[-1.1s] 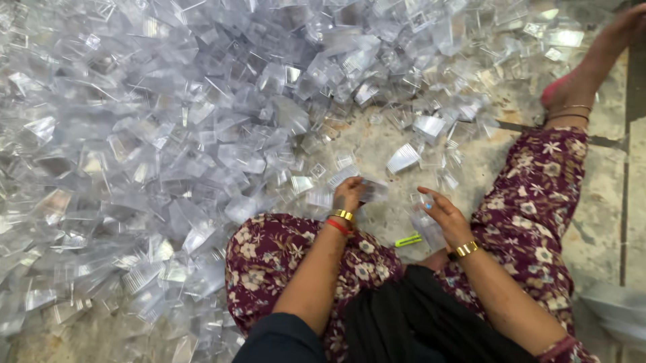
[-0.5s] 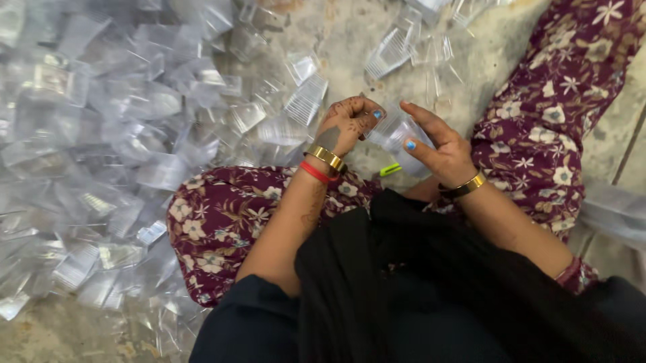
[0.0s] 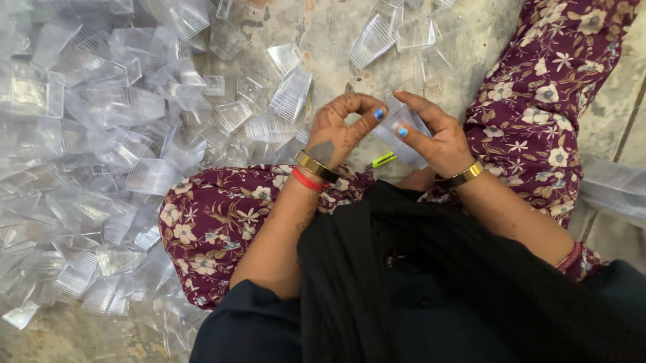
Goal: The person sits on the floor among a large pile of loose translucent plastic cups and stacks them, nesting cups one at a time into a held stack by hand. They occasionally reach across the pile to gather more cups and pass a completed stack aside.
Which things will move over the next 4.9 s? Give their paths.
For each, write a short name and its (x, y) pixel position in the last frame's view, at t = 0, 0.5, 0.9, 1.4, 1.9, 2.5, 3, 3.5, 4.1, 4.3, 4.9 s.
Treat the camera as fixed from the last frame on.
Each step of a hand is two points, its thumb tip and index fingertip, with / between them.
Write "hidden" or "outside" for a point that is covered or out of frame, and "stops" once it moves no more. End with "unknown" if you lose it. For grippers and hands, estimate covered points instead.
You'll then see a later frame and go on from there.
stack of nested clear plastic cups: (404, 133) (400, 129) (415, 139) (405, 145) (413, 142) (403, 138) (413, 142) (387, 141) (410, 118) (477, 92) (443, 108)
clear plastic cup: (390, 119) (354, 90) (346, 90) hidden hidden hidden hidden hidden hidden hidden hidden
clear plastic cup: (285, 58) (285, 58) (285, 58) (285, 58) (338, 65) (307, 112) stops
left hand: (379, 112)/(377, 107) (332, 82)/(337, 84) (322, 81)/(328, 80) (336, 79)/(326, 68) (332, 77)/(334, 55) (280, 60)/(247, 33) (301, 53)/(305, 33) (365, 117)/(362, 100) (373, 100)/(375, 89) (405, 119)/(401, 90) (360, 75)/(363, 60)
right hand: (399, 133)/(399, 98) (398, 129)/(397, 97) (435, 102)/(414, 100) (398, 126)/(391, 106) (404, 123)/(406, 93) (395, 121)/(391, 95) (404, 128)/(403, 102) (392, 155)/(391, 115) (417, 115)/(432, 75) (495, 69)/(512, 39) (452, 89)/(462, 58)

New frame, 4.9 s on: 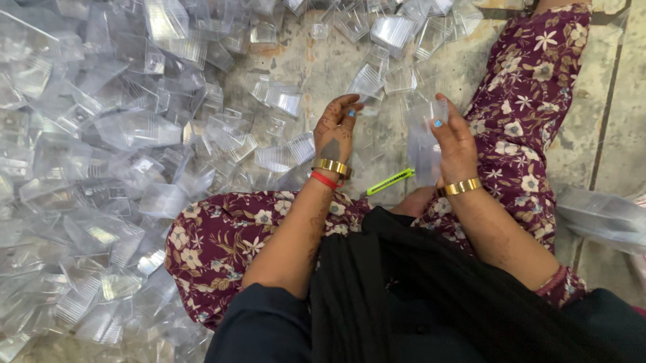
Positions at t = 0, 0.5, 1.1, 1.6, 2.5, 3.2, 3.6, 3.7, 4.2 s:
stack of nested clear plastic cups: (427, 139) (422, 139) (406, 153) (403, 147) (400, 153) (400, 167) (399, 163) stops
left hand: (353, 111)/(356, 99) (378, 157)/(378, 146) (363, 109)/(364, 102) (344, 99)/(337, 91) (382, 126)/(379, 125) (379, 121)/(378, 122) (364, 109)/(360, 106) (334, 100)/(327, 92) (274, 90)/(270, 85)
right hand: (433, 122)/(440, 97) (428, 120)/(435, 95) (402, 141)/(405, 110) (420, 119)/(404, 108) (400, 130)/(396, 112) (396, 135)/(385, 131) stops

